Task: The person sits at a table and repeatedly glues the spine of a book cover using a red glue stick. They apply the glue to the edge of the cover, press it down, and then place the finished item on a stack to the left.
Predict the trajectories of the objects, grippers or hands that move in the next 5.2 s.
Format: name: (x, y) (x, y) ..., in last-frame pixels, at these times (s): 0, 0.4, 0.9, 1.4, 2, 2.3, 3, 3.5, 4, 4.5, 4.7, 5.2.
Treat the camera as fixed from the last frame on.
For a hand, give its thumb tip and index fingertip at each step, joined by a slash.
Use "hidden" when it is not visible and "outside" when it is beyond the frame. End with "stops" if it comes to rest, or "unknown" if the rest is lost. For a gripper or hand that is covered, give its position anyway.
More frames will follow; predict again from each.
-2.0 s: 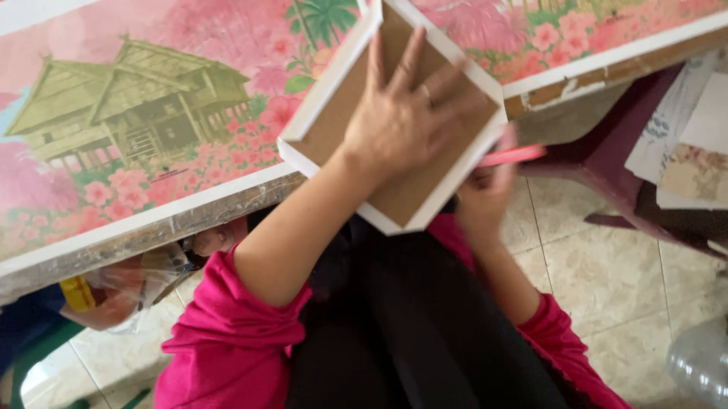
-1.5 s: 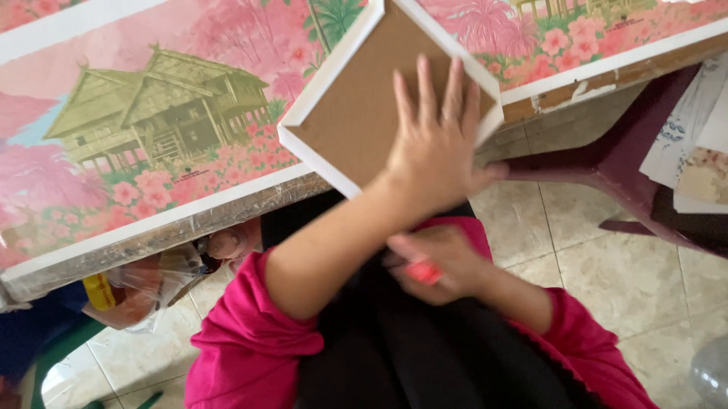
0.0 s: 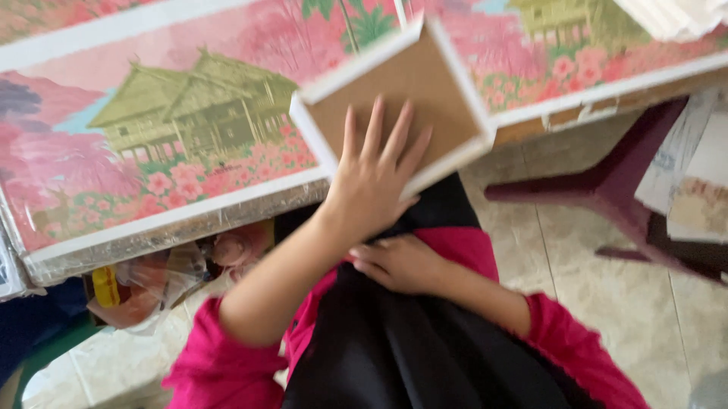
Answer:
red stick tool: hidden (402, 206) (543, 129) (630, 52) (609, 15) (569, 23) (567, 22) (564, 24) (558, 28) (566, 20) (569, 21) (553, 12)
cream cover with brown cardboard backing: (392, 114) (312, 62) (429, 150) outside stops
left hand: (413, 204)/(431, 129) (261, 134)/(233, 108) (353, 155)/(356, 142) (355, 150)/(366, 135) (367, 154)/(377, 141) (203, 105)/(201, 93) (22, 153)/outside (18, 153)/outside (20, 156)/outside (14, 155)/outside (12, 159)/outside (16, 159)/outside
right hand: (359, 264)/(350, 253) (404, 228)/(396, 204) (513, 153)/(517, 148) (611, 22)/(596, 28) (582, 15)/(580, 23) (540, 43)/(540, 47) (540, 44)/(543, 41) (537, 45)/(531, 47) (534, 46)/(533, 48) (535, 42)/(532, 43) (547, 42)/(565, 13) (550, 30)/(534, 26)

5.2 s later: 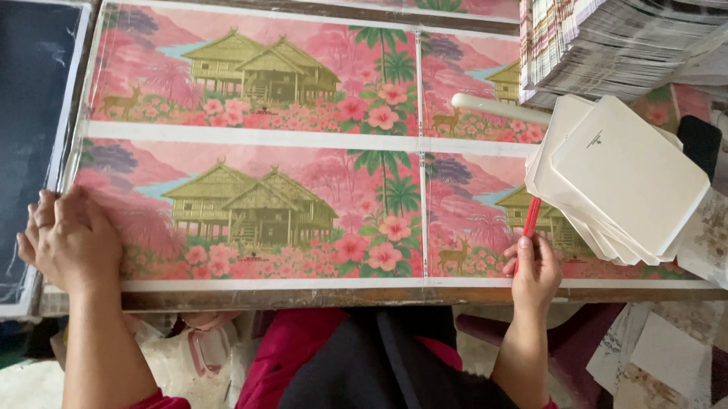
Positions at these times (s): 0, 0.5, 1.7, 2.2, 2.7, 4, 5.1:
red stick tool: (529, 227) (517, 242) (519, 243) (518, 245) (517, 249) (480, 324) (463, 272)
cream cover with brown cardboard backing: hidden hidden (185, 47) (236, 86) (348, 172) (408, 275) (399, 217)
left hand: (87, 201)/(73, 190) (88, 203)/(80, 194) (196, 109)/(195, 91) unknown
right hand: (526, 239)/(516, 230) (510, 257)/(513, 251) (511, 257)/(520, 254) (510, 259)/(519, 254) (510, 263)/(521, 260) (435, 319)/(471, 305) (465, 293)/(471, 271)

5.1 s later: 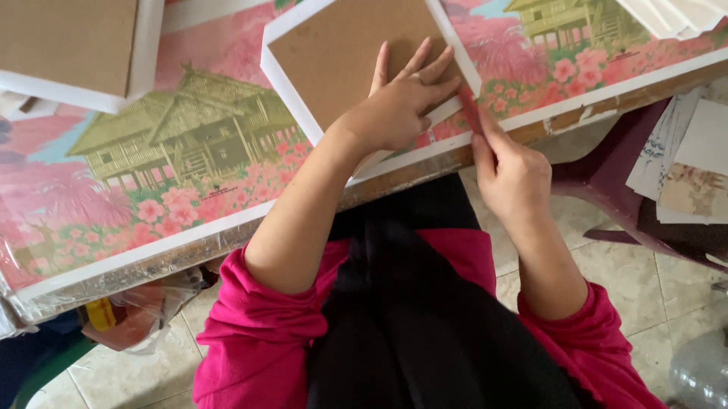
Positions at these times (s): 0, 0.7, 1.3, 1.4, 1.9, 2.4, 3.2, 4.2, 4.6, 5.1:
red stick tool: (471, 111) (470, 111) (431, 202) (450, 205) (490, 189) (529, 119) (369, 185) (558, 132) (555, 114) (561, 141)
cream cover with brown cardboard backing: (370, 70) (368, 72) (346, 105) (342, 105) (399, 142) (369, 91) (360, 87) (351, 58) (355, 77) (443, 64)
left hand: (412, 116)/(460, 81) (362, 152)/(359, 124) (349, 68)/(333, 71) (391, 65)/(370, 14) (451, 143)/(479, 109) (429, 157)/(455, 101) (351, 171)/(344, 137) (264, 128)/(252, 92) (267, 125)/(270, 110) (420, 173)/(419, 165)
right hand: (479, 137)/(481, 107) (475, 141)/(474, 106) (436, 220)/(425, 215) (450, 210)/(436, 210) (444, 192)/(464, 157) (532, 147)/(537, 117) (387, 215)/(378, 181) (539, 148)/(531, 137) (525, 128)/(512, 123) (494, 141)/(495, 146)

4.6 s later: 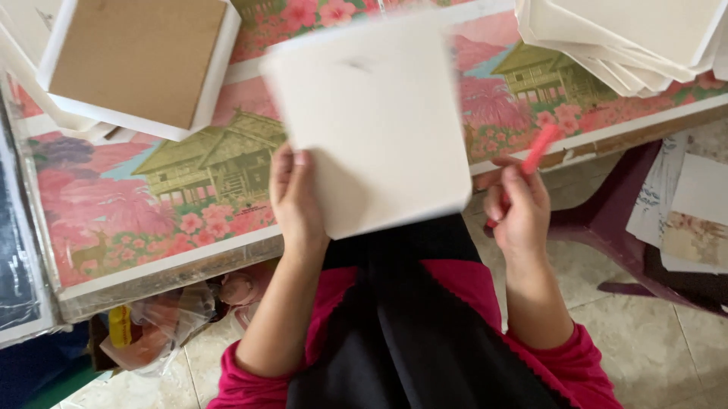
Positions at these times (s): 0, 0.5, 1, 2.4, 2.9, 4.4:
red stick tool: (535, 155) (543, 178) (614, 128) (496, 205) (422, 288) (387, 262)
cream cover with brown cardboard backing: (370, 125) (442, 115) outside hidden hidden hidden
cream cover with brown cardboard backing: (139, 55) (139, 55) (139, 55) (399, 172) (390, 157) (396, 142)
left hand: (297, 158)/(300, 146) (422, 200)/(421, 194) (298, 164)/(310, 146) (459, 202)/(476, 175) (477, 196)/(467, 153) (413, 172)/(437, 156)
right hand: (511, 166)/(501, 163) (486, 177)/(488, 181) (583, 119)/(571, 124) (450, 217)/(476, 197) (386, 289)/(411, 270) (405, 277)/(388, 254)

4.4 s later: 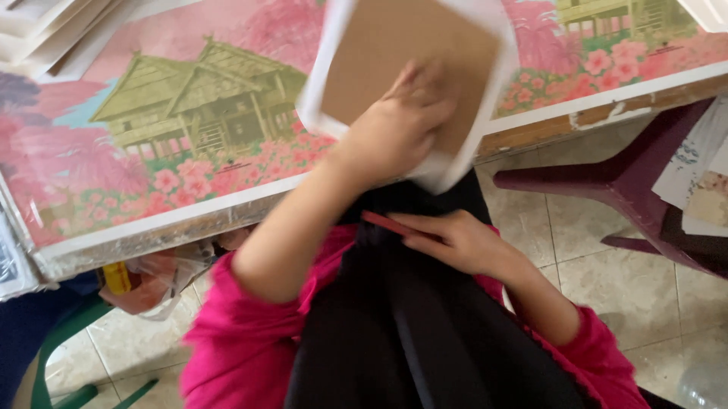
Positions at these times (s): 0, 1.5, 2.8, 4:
red stick tool: (390, 225) (529, 116) hidden (554, 136)
cream cover with brown cardboard backing: (407, 82) (407, 78) (404, 68) (446, 131)
left hand: (426, 123)/(457, 103) (484, 147)/(484, 97) (426, 107)/(444, 77) (326, 134)/(346, 123)
right hand: (409, 242)/(391, 215) (524, 136)/(541, 103) (371, 214)/(365, 201) (509, 162)/(514, 171)

